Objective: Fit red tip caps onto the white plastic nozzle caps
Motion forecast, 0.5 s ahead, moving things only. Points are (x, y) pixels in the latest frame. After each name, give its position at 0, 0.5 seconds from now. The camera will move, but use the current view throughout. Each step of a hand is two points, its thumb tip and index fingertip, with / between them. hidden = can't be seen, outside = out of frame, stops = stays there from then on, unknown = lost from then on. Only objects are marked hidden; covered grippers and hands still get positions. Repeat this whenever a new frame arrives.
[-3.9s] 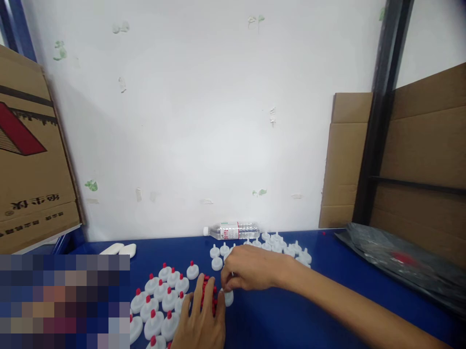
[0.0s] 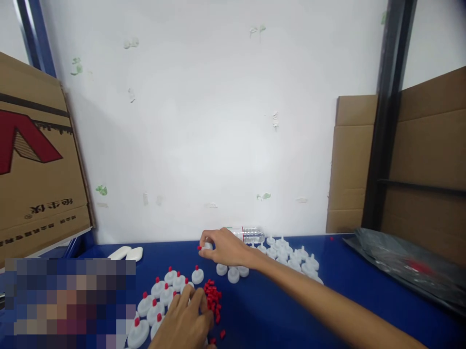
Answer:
white plastic nozzle cap: (207, 248) (205, 264)
left hand: (201, 338)/(209, 327) (202, 321)/(213, 322)

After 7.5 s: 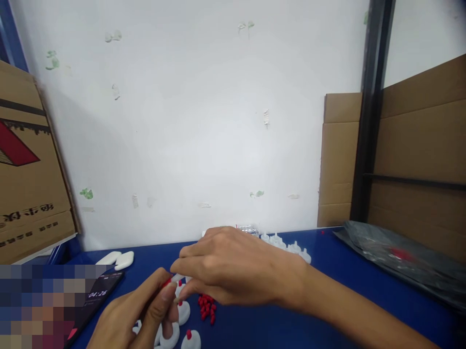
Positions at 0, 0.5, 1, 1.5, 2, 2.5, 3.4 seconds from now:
white plastic nozzle cap: (177, 278) (198, 259) (209, 249) (205, 271) stops
red tip cap: hidden hidden (202, 249) (204, 261) stops
white plastic nozzle cap: hidden hidden (240, 268) (240, 268) (240, 268) (239, 267) (232, 288)
right hand: (181, 292)/(191, 285) (185, 281)/(185, 287) (200, 255)/(202, 249) (206, 265)/(207, 266) (219, 253)/(218, 249) (244, 283)/(238, 265) (242, 306)/(233, 287)

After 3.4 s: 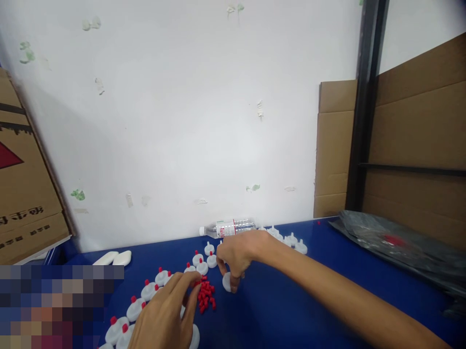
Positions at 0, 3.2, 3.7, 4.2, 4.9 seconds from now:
white plastic nozzle cap: (229, 282) (163, 277) (159, 292) (244, 245) (275, 272)
red tip cap: hidden hidden hidden (232, 257) (274, 264)
right hand: (239, 299)/(230, 281) (182, 282)/(165, 286) (194, 288)/(156, 288) (245, 260)/(233, 253) (273, 266)/(267, 262)

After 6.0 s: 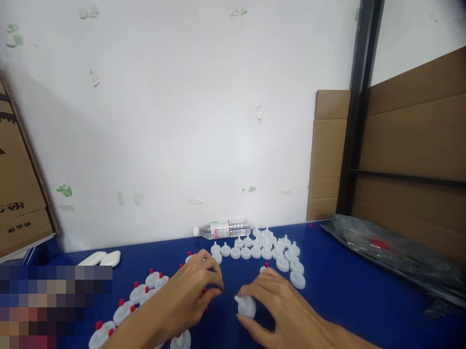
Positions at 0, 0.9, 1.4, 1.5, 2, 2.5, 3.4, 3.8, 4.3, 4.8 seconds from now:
white plastic nozzle cap: (266, 269) (266, 269) (266, 269) (266, 269) (266, 269) (234, 262) (188, 251) (176, 262) stops
red tip cap: (267, 265) (267, 265) (267, 265) (267, 265) (267, 265) (236, 255) (188, 241) (175, 254) stops
white plastic nozzle cap: (246, 306) (252, 318) (250, 317) (250, 314) (246, 323) (221, 262) (161, 267) stops
red tip cap: hidden (224, 292) (236, 303) (237, 302) (224, 279) (212, 260) hidden hidden hidden (157, 260)
white plastic nozzle cap: (216, 249) (216, 249) (216, 249) (216, 249) (216, 249) (216, 249) hidden hidden (215, 248) (229, 247)
left hand: (222, 289)/(226, 300) (220, 296)/(224, 295) (238, 305)/(245, 309) (235, 300)/(241, 309) (230, 308)/(234, 326) (212, 259)/(214, 264) (160, 255)/(158, 254) (156, 235)/(159, 243) (200, 276)/(202, 282) (196, 310)/(205, 320)
right hand: (244, 316)/(236, 299) (247, 326)/(250, 330) (246, 330)/(247, 330) (246, 326)/(246, 326) (242, 341)/(243, 329) (251, 283)/(244, 275) (187, 248)/(190, 248) (179, 249)/(183, 241) (209, 245)/(210, 240) (224, 250)/(224, 248)

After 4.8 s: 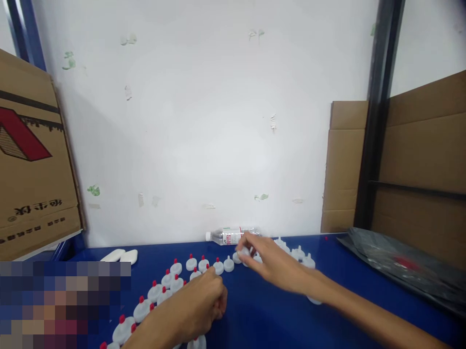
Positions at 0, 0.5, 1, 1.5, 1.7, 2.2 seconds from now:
white plastic nozzle cap: (244, 253) (251, 305) (256, 293) (253, 298) (253, 299) (187, 253)
left hand: (212, 314)/(221, 324) (248, 290)/(254, 298) (245, 287)/(253, 295) (241, 292)/(239, 315) (244, 291)/(244, 316) (187, 244)/(187, 256)
right hand: (240, 256)/(240, 253) (242, 311)/(253, 297) (247, 294)/(259, 289) (244, 307)/(265, 307) (243, 308)/(263, 309) (251, 299)/(253, 309)

